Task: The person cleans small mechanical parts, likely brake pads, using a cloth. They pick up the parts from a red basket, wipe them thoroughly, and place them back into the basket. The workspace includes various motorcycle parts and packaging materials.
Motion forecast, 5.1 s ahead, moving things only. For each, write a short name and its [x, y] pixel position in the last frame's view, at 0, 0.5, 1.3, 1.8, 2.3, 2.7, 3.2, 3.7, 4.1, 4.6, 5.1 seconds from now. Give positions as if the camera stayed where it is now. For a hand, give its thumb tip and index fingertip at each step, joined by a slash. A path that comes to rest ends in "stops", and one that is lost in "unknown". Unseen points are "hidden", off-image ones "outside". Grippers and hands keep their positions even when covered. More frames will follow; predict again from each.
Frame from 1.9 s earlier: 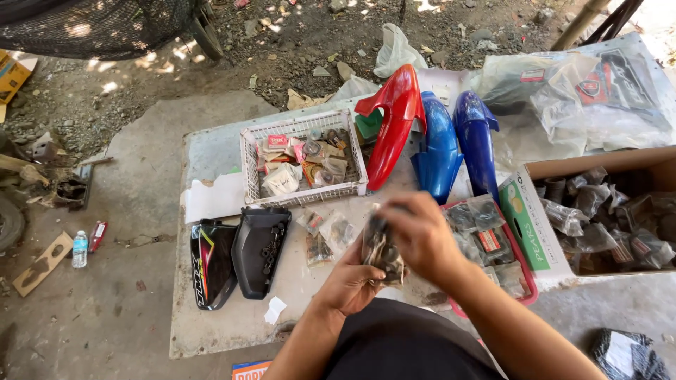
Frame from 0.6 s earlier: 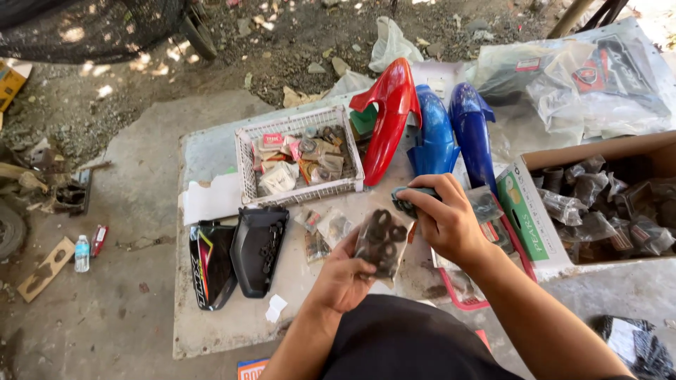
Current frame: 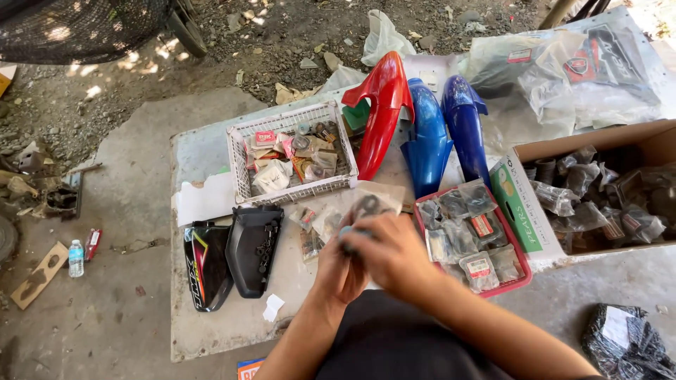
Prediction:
blue-grey cloth: [354, 239] [350, 241] [384, 237] [383, 221] [386, 243] [395, 221] [389, 224] [389, 240] [396, 218] [378, 234] [367, 244]
clear bag of black rubber rings: [372, 209] [360, 205] [333, 195] [374, 193] [382, 209] [389, 244] [388, 244] [383, 219] [376, 231] [376, 250] [353, 213]
left hand: [353, 226]/[364, 201] [343, 220]/[346, 196] [320, 210]/[312, 190] [384, 211]/[376, 197] [380, 227]/[385, 215] [394, 247]/[385, 222] [393, 247]/[387, 221] [382, 245]/[368, 210] [376, 244]/[363, 210] [368, 231]/[378, 223] [347, 224]/[362, 218]
right hand: [357, 248]/[342, 235] [363, 262]/[341, 243] [388, 229]/[374, 226] [390, 230]/[376, 219] [404, 255]/[374, 250] [411, 220]/[381, 223] [401, 224]/[369, 223] [406, 241]/[373, 242] [412, 219]/[380, 218] [401, 231]/[367, 233] [379, 247]/[359, 252]

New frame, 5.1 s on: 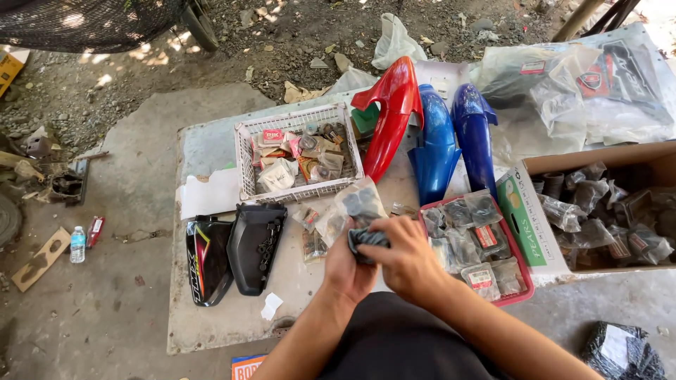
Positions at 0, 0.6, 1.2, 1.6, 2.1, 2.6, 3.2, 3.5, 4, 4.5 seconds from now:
blue-grey cloth: [367, 243] [390, 227] [370, 249] [390, 219] [386, 213] [405, 215] [392, 252] [390, 246] [384, 249] [401, 243]
clear bag of black rubber rings: [354, 211] [350, 221] [353, 217] [366, 228] [382, 245] [363, 224] [353, 218] [360, 227] [365, 240] [371, 245]
left hand: [348, 222]/[363, 217] [336, 225]/[352, 216] [362, 225]/[360, 228] [375, 243]/[359, 224] [381, 256]/[375, 227] [363, 233]/[360, 207] [358, 234]/[348, 210] [345, 225]/[354, 219] [344, 234]/[367, 234] [367, 244]/[356, 238]
right hand: [379, 246]/[358, 251] [400, 230]/[380, 239] [389, 247]/[364, 253] [406, 224]/[385, 223] [410, 209]/[382, 210] [420, 220]/[397, 210] [399, 251]/[386, 249] [395, 245]/[378, 238] [389, 247]/[375, 243] [406, 242]/[394, 233]

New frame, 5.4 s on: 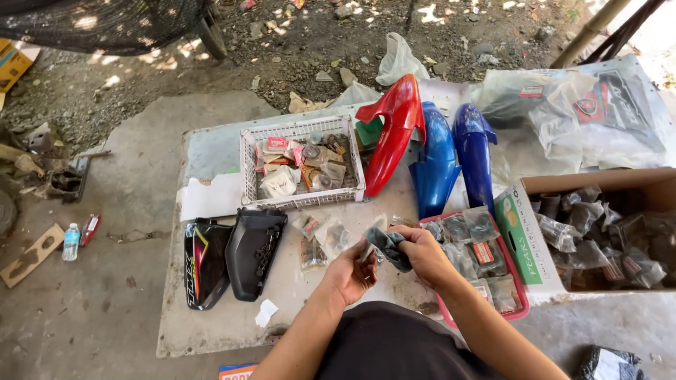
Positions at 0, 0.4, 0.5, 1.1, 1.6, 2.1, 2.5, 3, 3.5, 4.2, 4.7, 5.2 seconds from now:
blue-grey cloth: [389, 247] [393, 247] [393, 248] [401, 261] [373, 224] [363, 221] [370, 209] [372, 216] [354, 230] [359, 230] [374, 222] [391, 203]
clear bag of black rubber rings: [372, 239] [368, 256] [368, 255] [357, 225] [368, 249] [366, 250] [367, 246] [367, 243] [348, 223] [331, 216] [329, 214] [336, 223]
left hand: [362, 237]/[371, 250] [362, 234]/[364, 251] [359, 231]/[358, 247] [320, 214]/[364, 200] [341, 217]/[374, 215] [344, 218]/[369, 215] [343, 222]/[372, 216] [341, 220]/[371, 216] [319, 216]/[354, 205] [310, 210]/[335, 190] [353, 225]/[350, 195] [365, 253]/[353, 200]
right hand: [394, 246]/[380, 239] [399, 247]/[384, 238] [400, 250]/[385, 240] [405, 253]/[398, 259] [396, 234]/[373, 208] [380, 228]/[363, 205] [380, 222]/[363, 203] [386, 230]/[367, 215] [375, 244]/[353, 238] [372, 237]/[355, 243] [383, 230]/[366, 231] [404, 211]/[384, 207]

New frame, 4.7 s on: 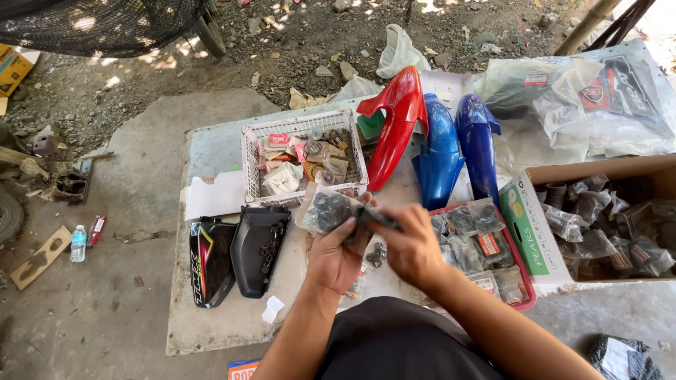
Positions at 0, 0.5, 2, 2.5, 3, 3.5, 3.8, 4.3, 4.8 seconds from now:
blue-grey cloth: [375, 217] [391, 198] [360, 224] [369, 216] [385, 194] [368, 205] [378, 198] [382, 198] [359, 215]
clear bag of black rubber rings: [330, 211] [337, 220] [366, 237] [367, 242] [365, 235] [360, 239] [366, 238] [365, 235] [365, 241]
left hand: [354, 221]/[350, 191] [367, 249]/[353, 195] [381, 255]/[377, 229] [347, 226]/[368, 224] [337, 226]/[366, 219] [334, 225]/[360, 218] [336, 227]/[358, 215] [340, 229]/[355, 218] [343, 230]/[354, 217]
right hand: [384, 225]/[367, 227] [405, 206]/[385, 202] [376, 233]/[358, 232] [387, 223]/[368, 218] [395, 211]/[382, 188] [377, 224]/[367, 204] [386, 215]/[378, 198] [389, 215]/[383, 198] [375, 233]/[365, 214]

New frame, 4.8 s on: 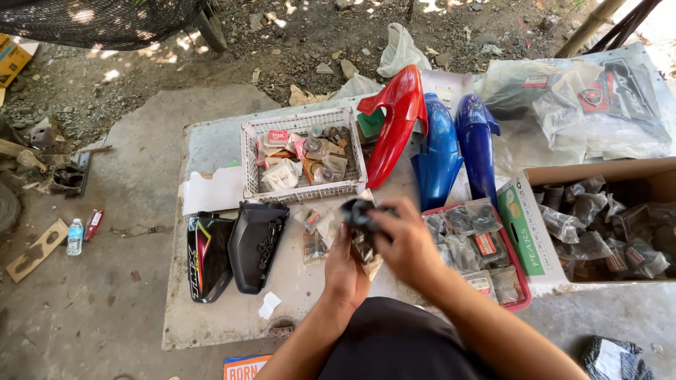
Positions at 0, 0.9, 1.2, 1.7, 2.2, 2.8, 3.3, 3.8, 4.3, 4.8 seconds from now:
blue-grey cloth: [360, 215] [354, 238] [394, 222] [428, 287] [465, 345] [466, 254] [438, 250] [440, 245] [386, 253] [369, 292]
clear bag of black rubber rings: [365, 242] [360, 215] [359, 228] [404, 235] [440, 300] [436, 231] [430, 234] [427, 229] [436, 227] [436, 227]
left hand: [344, 230]/[355, 217] [347, 224]/[352, 212] [336, 222]/[346, 211] [386, 221]/[402, 218] [441, 276]/[440, 277] [432, 215]/[422, 208] [437, 231]/[432, 218] [436, 236]/[434, 218] [385, 251]/[385, 251] [338, 292]/[340, 300]
right hand: [376, 233]/[366, 214] [366, 251]/[348, 244] [409, 229]/[397, 227] [424, 257]/[424, 260] [464, 319]/[466, 327] [467, 245]/[466, 250] [443, 244]/[448, 243] [444, 240]/[447, 228] [387, 249]/[393, 248] [361, 278]/[369, 288]

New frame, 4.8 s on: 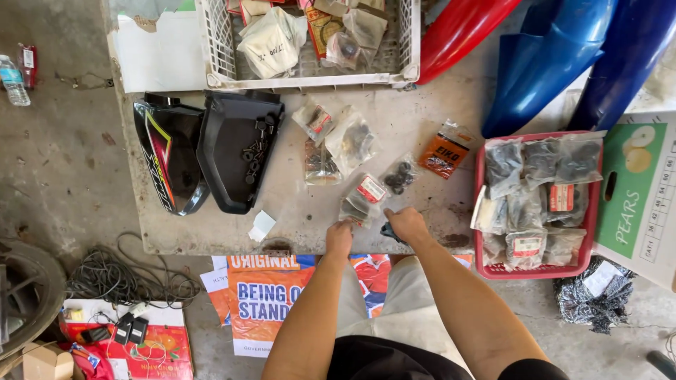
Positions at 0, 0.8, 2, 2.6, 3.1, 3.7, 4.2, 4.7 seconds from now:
blue-grey cloth: [392, 230] [380, 271] outside outside outside outside outside outside
clear parts packet with red and white label: [362, 199] [370, 205] [455, 325] [441, 337] [405, 306] outside outside outside
left hand: [352, 218]/[354, 224] [373, 187]/[370, 205] [407, 359]/[460, 317] [401, 377]/[463, 342] [405, 333]/[432, 306] outside outside/[420, 372] outside/[408, 376]
right hand: [384, 213]/[391, 222] [368, 252]/[372, 238] outside outside outside outside outside outside

